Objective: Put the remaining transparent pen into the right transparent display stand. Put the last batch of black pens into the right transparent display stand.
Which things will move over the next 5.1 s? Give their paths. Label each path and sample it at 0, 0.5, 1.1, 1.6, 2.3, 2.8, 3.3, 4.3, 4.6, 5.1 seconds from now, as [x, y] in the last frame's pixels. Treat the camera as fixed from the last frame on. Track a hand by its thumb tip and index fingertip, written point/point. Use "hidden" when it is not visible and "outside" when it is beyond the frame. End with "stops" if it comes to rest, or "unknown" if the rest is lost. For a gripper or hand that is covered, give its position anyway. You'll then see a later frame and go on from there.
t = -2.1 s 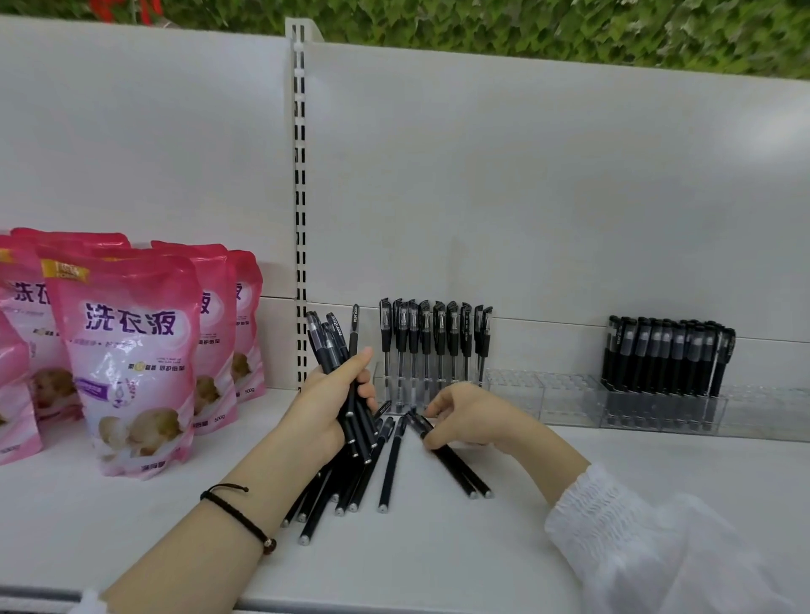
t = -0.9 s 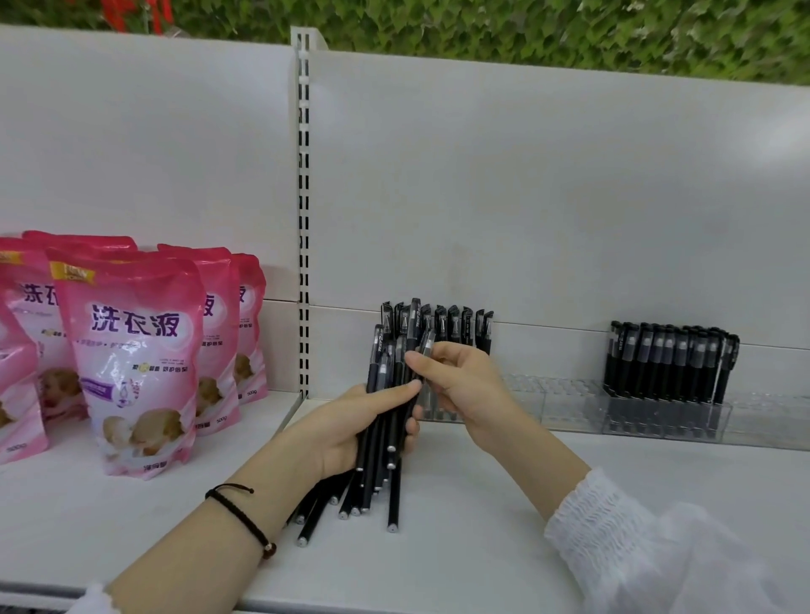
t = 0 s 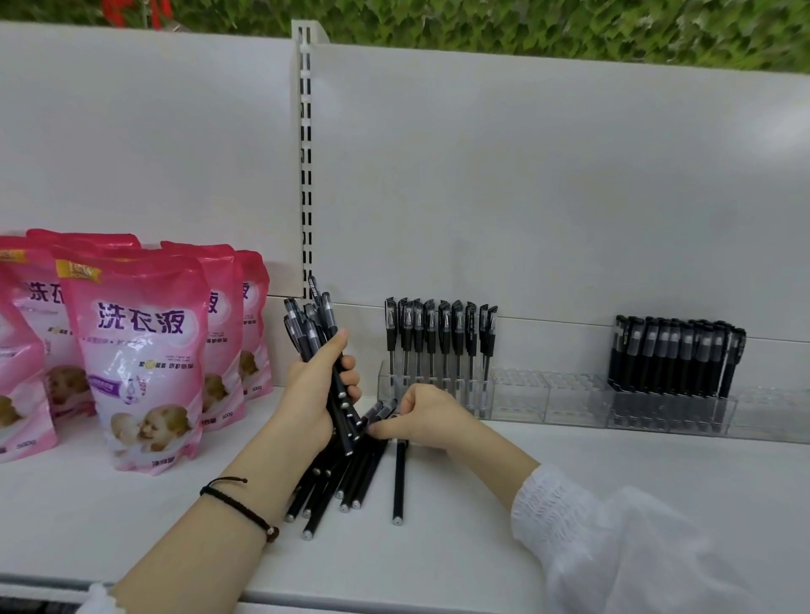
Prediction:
bunch of black pens: [329, 371] [333, 373] [359, 386] [399, 385] [429, 392] [445, 384] [607, 399] [707, 419] [713, 424] [719, 428]
pair of black pens: [387, 466] [450, 463] [465, 453] [439, 372] hidden hidden hidden hidden hidden hidden
black pen: hidden hidden hidden hidden hidden hidden [637, 386] [736, 351] [734, 367] hidden
black pen: hidden hidden hidden hidden hidden hidden hidden hidden [740, 413] [750, 386]
left hand: [350, 325]/[344, 345] [361, 332]/[355, 349] [393, 362]/[399, 355] [435, 369]/[442, 364] [465, 394]/[457, 383] [468, 384]/[480, 378] [641, 383]/[643, 379] [741, 403]/[737, 397] [748, 409]/[735, 397] [753, 412]/[749, 401]
right hand: [366, 429]/[403, 418] [414, 449]/[416, 421] [424, 449]/[438, 434] [433, 340]/[439, 343] [455, 336]/[456, 327] [473, 340]/[473, 341] [627, 352]/[621, 365] [735, 334]/[739, 335] [731, 343]/[746, 352] [751, 354]/[742, 355]

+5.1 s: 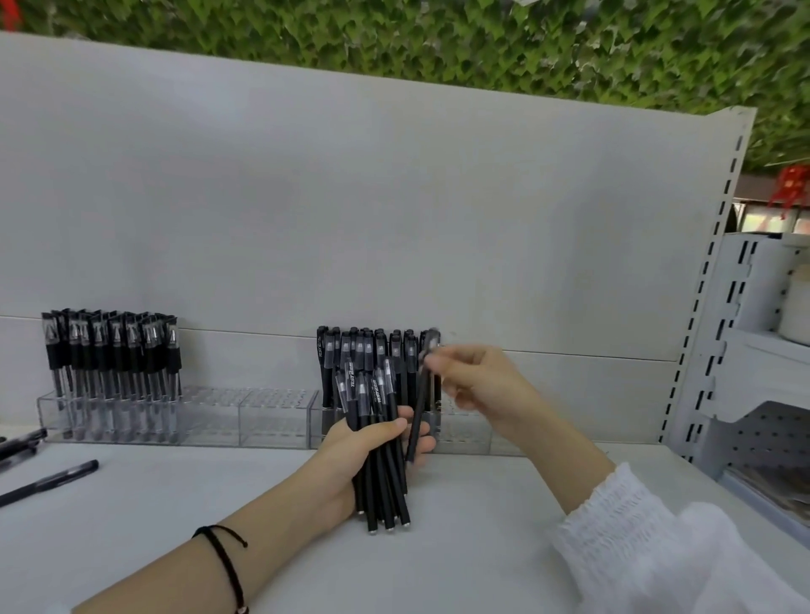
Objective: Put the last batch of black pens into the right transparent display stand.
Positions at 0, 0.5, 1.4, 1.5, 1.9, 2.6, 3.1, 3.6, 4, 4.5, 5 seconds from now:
bunch of black pens: [377, 444] [381, 453] [376, 455] [374, 455] [379, 458] [378, 458] [374, 456] [378, 459] stops
black pen: [421, 398] [465, 351] hidden hidden hidden hidden hidden hidden hidden hidden hidden
black pen: hidden [404, 431] [411, 431] [417, 405] [462, 358] hidden hidden hidden hidden hidden hidden
black pen: hidden hidden hidden hidden [400, 446] [402, 441] [463, 378] [468, 351] [474, 353] [455, 383] [454, 383]
left hand: [410, 426]/[419, 414] [414, 433]/[426, 436] [414, 432]/[425, 429] [413, 432]/[422, 427] [413, 431]/[420, 423] [415, 432]/[414, 436] [410, 431]/[414, 429] [414, 436]/[412, 437] [416, 438]/[415, 441] [417, 439]/[418, 440] [418, 428]/[426, 434]
right hand: [422, 364]/[420, 365] [475, 325]/[476, 318] [405, 387]/[410, 398] [419, 367]/[419, 376] [468, 332]/[465, 330] [399, 392]/[414, 410] [461, 349]/[463, 352] [475, 329]/[476, 322] [483, 330]/[483, 328] [454, 362]/[453, 357] [425, 358]/[438, 389]

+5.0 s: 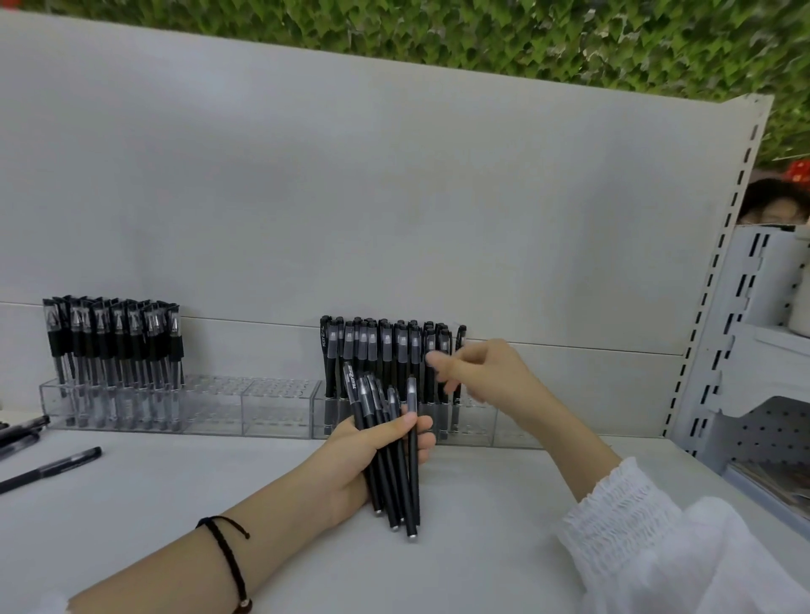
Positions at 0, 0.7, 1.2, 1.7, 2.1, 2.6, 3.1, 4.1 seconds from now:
black pen: [413, 453] [509, 331] [472, 357] [459, 370] hidden hidden hidden hidden
black pen: hidden hidden hidden hidden [405, 453] [475, 344] [482, 350] hidden
left hand: [422, 419]/[430, 425] [412, 414]/[418, 407] [413, 416]/[419, 409] [417, 415]/[423, 425] [421, 410]/[424, 417] [407, 396]/[413, 416] [407, 414]/[401, 427] [414, 414]/[428, 416]
right hand: [429, 349]/[443, 381] [530, 301]/[532, 297] [481, 326]/[488, 329] [466, 337]/[462, 339] [444, 329]/[443, 353] [497, 298]/[486, 310] [494, 306]/[488, 310] [451, 330]/[445, 351]

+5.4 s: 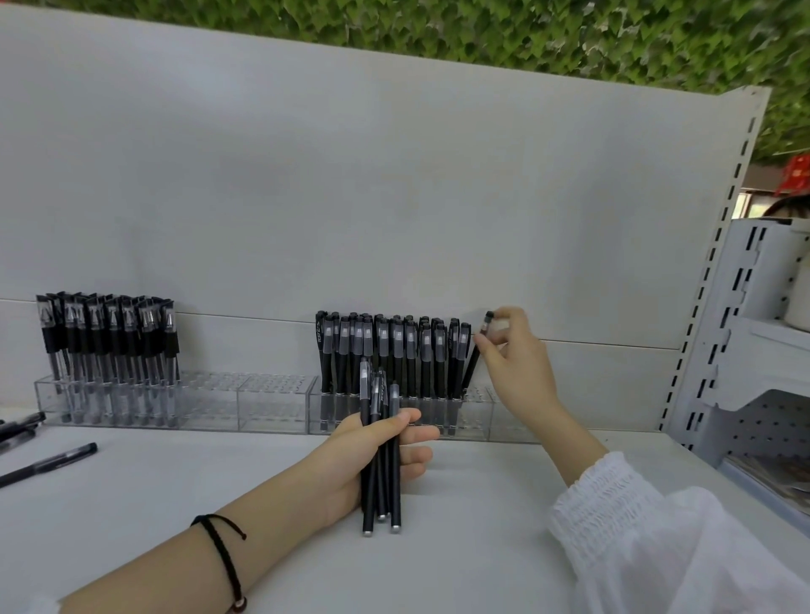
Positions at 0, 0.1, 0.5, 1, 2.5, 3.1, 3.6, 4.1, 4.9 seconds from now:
black pen: hidden hidden [399, 457] [401, 456] [475, 364] hidden hidden hidden hidden
black pen: hidden hidden hidden hidden [402, 428] [429, 376] [497, 340] [471, 369] hidden
black pen: hidden hidden hidden hidden hidden hidden hidden [394, 448] [491, 348]
left hand: [416, 413]/[423, 418] [416, 410]/[422, 422] [420, 413]/[423, 423] [419, 406]/[429, 413] [414, 400]/[432, 418] [408, 395]/[432, 409] [402, 387]/[412, 418] [405, 402]/[416, 417] [405, 396]/[424, 406]
right hand: [478, 330]/[486, 321] [478, 335]/[489, 311] [495, 329]/[477, 312] [402, 377]/[408, 391] [487, 323]/[487, 321] [445, 337]/[440, 351] [511, 302]/[506, 309] [469, 348]/[477, 332] [511, 306]/[504, 310]

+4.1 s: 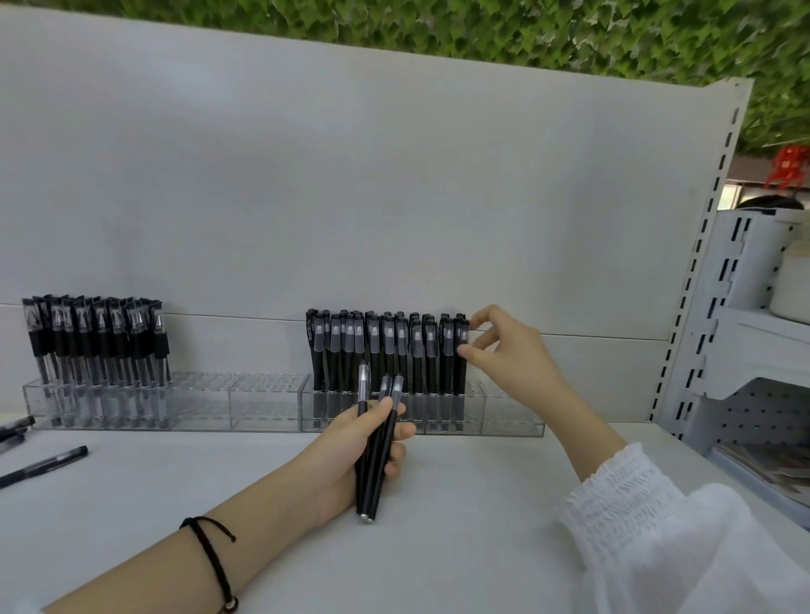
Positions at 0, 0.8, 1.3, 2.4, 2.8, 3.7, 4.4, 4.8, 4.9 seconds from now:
black pen: [386, 443] [482, 343] [484, 347] hidden hidden hidden hidden hidden hidden
black pen: hidden [376, 440] [375, 443] [380, 428] [399, 386] [487, 339] [468, 341] stops
black pen: hidden hidden hidden hidden [371, 446] [367, 445] [377, 436] [387, 430] [406, 375]
left hand: [397, 398]/[408, 412] [396, 392]/[415, 401] [396, 392]/[414, 400] [399, 395]/[416, 395] [401, 397]/[418, 414] [382, 412]/[389, 417] [389, 398]/[404, 409] [397, 396]/[409, 411] [399, 398]/[403, 420]
right hand: [460, 343]/[468, 327] [500, 300]/[493, 305] [494, 312]/[492, 310] [406, 353]/[419, 378] [431, 330]/[424, 338] [512, 291]/[509, 290] [478, 310]/[494, 310] [403, 360]/[402, 369] [417, 347]/[414, 356]

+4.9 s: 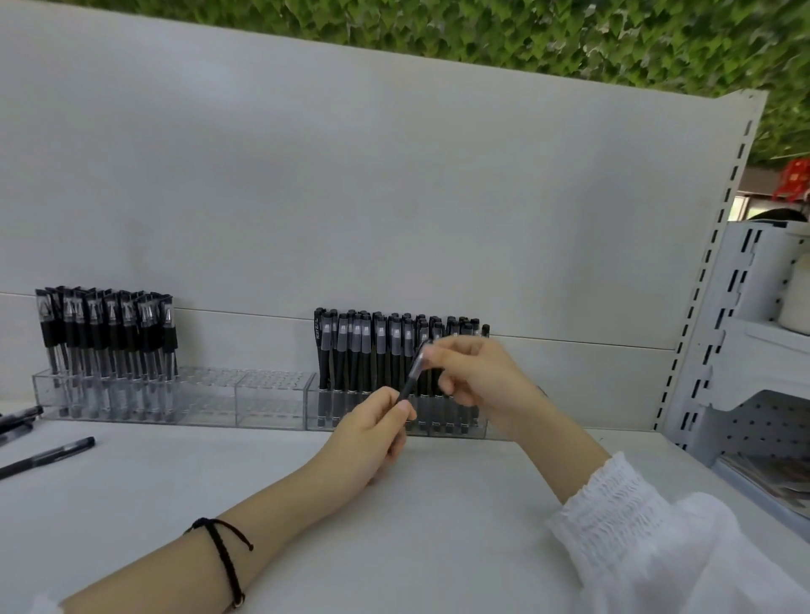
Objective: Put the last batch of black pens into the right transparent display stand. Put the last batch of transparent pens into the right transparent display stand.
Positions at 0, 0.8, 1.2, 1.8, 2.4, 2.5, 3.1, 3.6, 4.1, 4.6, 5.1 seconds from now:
black pen: [413, 377] [485, 367] [491, 366] [491, 366] [491, 366] [491, 366] [491, 366] [491, 366] hidden hidden hidden
black pen: [46, 457] [46, 457] [46, 457] [27, 471] [7, 487] outside outside outside outside outside outside
pair of black pens: hidden hidden hidden hidden hidden hidden hidden [36, 461] [51, 440] outside outside
left hand: [405, 400]/[408, 422] [390, 440]/[360, 443] [347, 425]/[322, 425] [79, 425]/[56, 421] [1, 384]/[6, 386] [3, 395]/[4, 407] outside outside outside outside outside
right hand: [424, 350]/[422, 358] [485, 332]/[492, 341] [415, 413]/[422, 418] [193, 428]/[202, 394] [78, 446]/[80, 440] [78, 438]/[74, 433] outside/[18, 418] [3, 439]/[19, 428] [14, 419]/[29, 415] outside outside

